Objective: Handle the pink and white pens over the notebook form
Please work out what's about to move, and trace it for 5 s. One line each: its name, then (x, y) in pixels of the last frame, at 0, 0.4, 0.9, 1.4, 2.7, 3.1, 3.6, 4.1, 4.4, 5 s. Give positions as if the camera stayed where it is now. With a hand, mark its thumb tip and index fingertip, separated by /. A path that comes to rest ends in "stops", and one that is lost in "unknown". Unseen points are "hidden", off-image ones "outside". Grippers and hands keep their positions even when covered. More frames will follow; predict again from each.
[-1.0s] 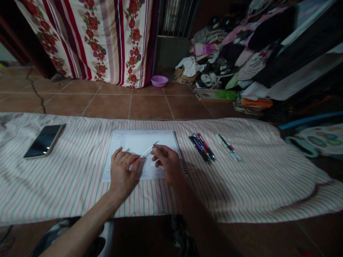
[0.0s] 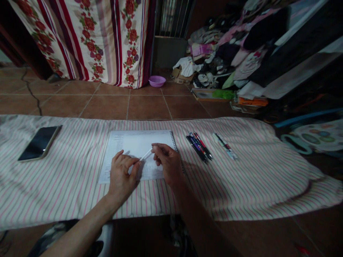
white pen refill with dark end: (147, 154) (148, 154) (149, 154) (149, 154) (148, 156) (147, 156) (147, 156) (149, 151) (153, 149) (152, 149)
left hand: (139, 161)/(141, 164) (140, 163)/(141, 165) (140, 164)/(141, 165) (140, 164)/(141, 165) (140, 164)/(140, 166) (140, 164)/(140, 166) (140, 164)/(140, 168) (142, 161)/(142, 164) (136, 160)/(137, 157) (130, 164)/(130, 158)
right hand: (154, 146)/(152, 146) (156, 146)/(154, 146) (162, 144)/(159, 144) (160, 145)/(157, 145) (154, 149)/(151, 149) (153, 149)/(150, 149) (152, 148)/(149, 149) (145, 154)/(145, 158) (151, 150)/(152, 156) (151, 147)/(153, 154)

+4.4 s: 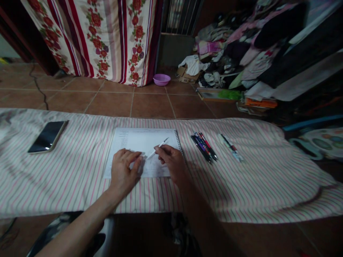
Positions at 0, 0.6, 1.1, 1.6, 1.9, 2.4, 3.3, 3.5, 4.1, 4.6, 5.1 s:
pink pen tip section: (115, 166) (115, 166) (115, 166) (115, 166) (115, 166) (115, 166) (115, 166) (115, 166) (115, 166) (115, 166) (131, 159)
left hand: (141, 157)/(142, 155) (135, 161)/(134, 155) (143, 156)/(144, 155) (140, 152)/(141, 155) (141, 153)/(142, 155) (141, 154)/(142, 156) (141, 153)/(142, 156) (142, 154)/(143, 157) (143, 154)/(144, 157) (143, 154)/(144, 156) (131, 161)/(131, 158)
right hand: (156, 148)/(157, 154) (156, 145)/(158, 152) (157, 144)/(157, 150) (160, 141)/(159, 148) (160, 141)/(158, 147) (159, 142)/(158, 146) (155, 145)/(156, 145) (153, 146)/(154, 145) (149, 150)/(149, 149) stops

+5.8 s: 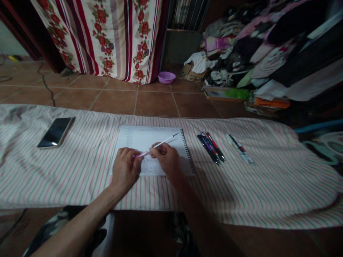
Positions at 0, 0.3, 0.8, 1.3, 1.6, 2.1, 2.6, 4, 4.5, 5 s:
white pen refill with dark end: (163, 142) (162, 144) (161, 145) (156, 145) (155, 143) (155, 147) (157, 147) (152, 144) (153, 142) (157, 145)
pink pen tip section: (141, 155) (143, 155) (144, 153) (141, 155) (140, 153) (142, 154) (145, 153) (144, 153) (148, 152) (150, 154)
pink pen upper barrel: hidden hidden (173, 152) (173, 152) (173, 152) (173, 152) (173, 152) (173, 152) (176, 153) (181, 143)
left hand: (141, 156)/(141, 156) (141, 156)/(142, 156) (143, 155)/(143, 155) (142, 154)/(143, 154) (144, 153)/(142, 153) (143, 154)/(144, 154) (146, 155)/(147, 154) (148, 150)/(149, 153) (150, 149)/(151, 152) (153, 152)/(153, 156)
right hand: (151, 149)/(152, 148) (149, 151)/(150, 150) (151, 148)/(147, 157) (147, 149)/(141, 147) (148, 146)/(147, 141) (157, 142)/(154, 144) (157, 142)/(155, 145) (175, 144)/(174, 142) (168, 155)/(172, 151) (178, 144)/(176, 143)

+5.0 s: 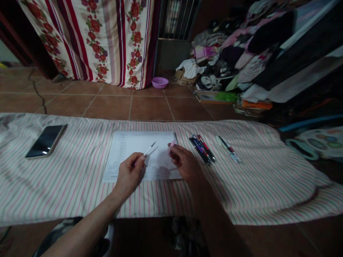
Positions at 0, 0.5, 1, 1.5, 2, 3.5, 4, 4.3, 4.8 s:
white pen refill with dark end: (149, 150) (156, 156) (156, 156) (156, 155) (154, 157) hidden hidden hidden hidden
pink pen tip section: (142, 159) (145, 165) (145, 165) (145, 164) (145, 164) (146, 162) (147, 161) stops
pink pen upper barrel: (171, 146) (173, 144) (172, 144) (170, 144) (165, 147) (159, 152) (159, 152) (160, 153) (162, 155)
left hand: (145, 157)/(146, 161) (150, 164)/(151, 166) (150, 164)/(152, 166) (150, 163)/(152, 165) (150, 163)/(152, 165) (150, 162)/(154, 160) stops
right hand: (170, 148)/(168, 147) (173, 144)/(172, 143) (171, 145)/(169, 143) (169, 145)/(167, 143) (164, 148)/(162, 145) (156, 154)/(156, 153) (155, 155)/(157, 152) (155, 156)/(156, 155) (154, 155)/(158, 159)

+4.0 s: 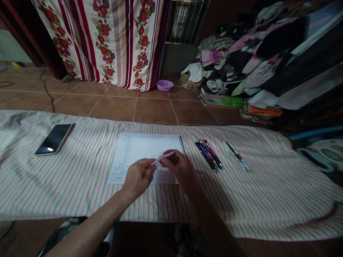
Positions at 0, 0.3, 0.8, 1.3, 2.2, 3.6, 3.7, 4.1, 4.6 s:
right hand: (162, 159)/(163, 155) (161, 159)/(162, 158) (160, 159)/(164, 162) (160, 159)/(163, 163) (159, 160)/(163, 162) (159, 158)/(162, 163) (159, 157)/(162, 161) (160, 161)/(158, 157) (157, 157)/(163, 165)

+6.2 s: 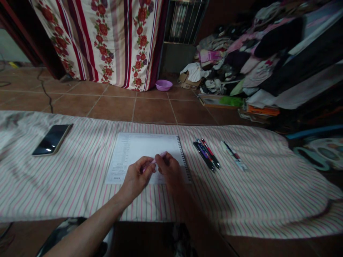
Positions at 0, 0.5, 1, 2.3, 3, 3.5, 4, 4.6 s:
left hand: (156, 164)/(155, 163) (154, 167)/(152, 162) (155, 164)/(152, 165) (155, 165)/(153, 163) (155, 168)/(153, 165) (155, 168)/(152, 165) (153, 166)/(153, 166) (152, 167)/(150, 168)
right hand: (157, 154)/(158, 160) (154, 156)/(159, 160) (157, 157)/(155, 153) (156, 157)/(158, 157) (153, 158)/(158, 163) (155, 159)/(156, 160) (151, 159)/(155, 161) (162, 156)/(160, 156)

